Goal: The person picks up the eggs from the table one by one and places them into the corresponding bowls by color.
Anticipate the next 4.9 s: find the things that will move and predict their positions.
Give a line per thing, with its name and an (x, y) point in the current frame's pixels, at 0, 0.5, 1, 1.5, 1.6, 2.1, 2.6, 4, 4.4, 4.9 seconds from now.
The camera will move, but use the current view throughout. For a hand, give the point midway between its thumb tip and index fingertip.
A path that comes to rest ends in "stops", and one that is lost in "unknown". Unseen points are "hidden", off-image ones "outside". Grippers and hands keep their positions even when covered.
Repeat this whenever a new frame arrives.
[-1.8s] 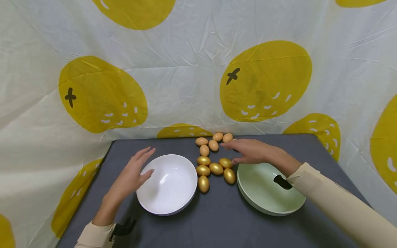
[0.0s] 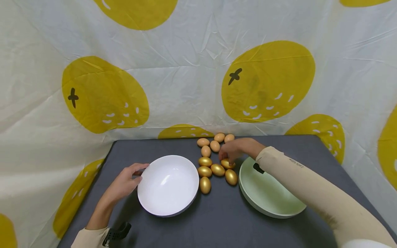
golden egg: (227, 164) (227, 163) (228, 158) (230, 154) (230, 154) (228, 153) (225, 157) (204, 163) (198, 168) (194, 175)
right hand: (229, 164) (232, 165) (232, 161) (231, 158) (231, 157) (230, 156) (227, 158) (204, 168) (199, 172) (193, 177)

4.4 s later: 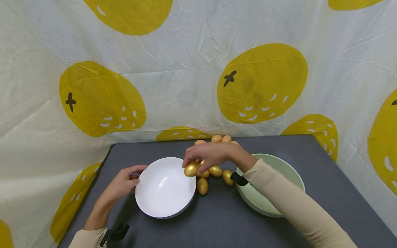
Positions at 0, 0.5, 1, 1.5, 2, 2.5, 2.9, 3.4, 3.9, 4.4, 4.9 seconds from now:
golden egg: (192, 169) (188, 177) (184, 184) (181, 191) (180, 197) (180, 193) (177, 205) stops
right hand: (195, 173) (189, 178) (185, 186) (183, 192) (183, 197) (185, 187) (190, 177) (201, 174) (210, 170) (216, 170) (219, 172)

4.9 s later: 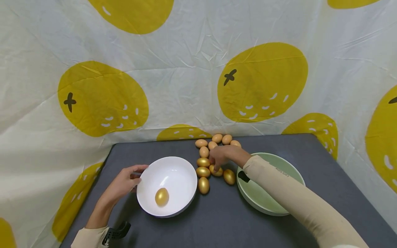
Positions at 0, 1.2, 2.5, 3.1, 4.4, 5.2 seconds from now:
golden egg: (216, 170) (217, 167) (212, 160) (209, 154) (195, 160) (186, 173)
right hand: (219, 171) (223, 169) (214, 162) (211, 156) (197, 164) (189, 176)

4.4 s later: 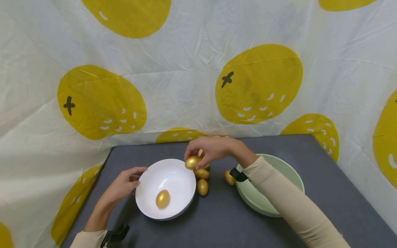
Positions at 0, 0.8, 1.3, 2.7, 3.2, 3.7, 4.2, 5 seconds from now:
golden egg: (193, 163) (185, 175) (182, 181) (179, 192) (179, 196) (178, 195) (176, 190) (176, 190)
right hand: (195, 166) (187, 179) (185, 184) (182, 196) (182, 199) (182, 194) (186, 189) (205, 181)

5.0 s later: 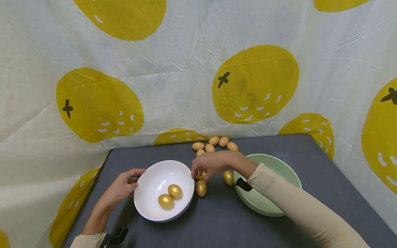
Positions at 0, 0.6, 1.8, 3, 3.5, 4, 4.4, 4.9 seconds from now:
golden egg: (229, 178) (229, 178) (226, 175) (226, 172) (225, 172) (221, 170) (218, 170) (213, 169)
right hand: (203, 183) (219, 179) (229, 176) (229, 175) (228, 174) (225, 173) (221, 173) (217, 172)

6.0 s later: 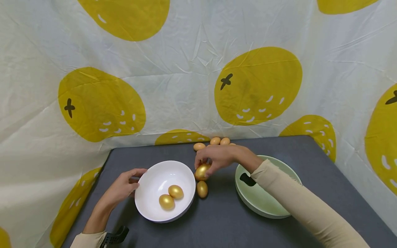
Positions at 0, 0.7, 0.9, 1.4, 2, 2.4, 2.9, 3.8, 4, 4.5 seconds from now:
golden egg: (202, 172) (193, 174) (189, 176) (184, 181) (180, 187) (179, 189) stops
right hand: (205, 175) (194, 178) (190, 180) (185, 185) (183, 190) (182, 192) (184, 194) (183, 181) (187, 176) (196, 168)

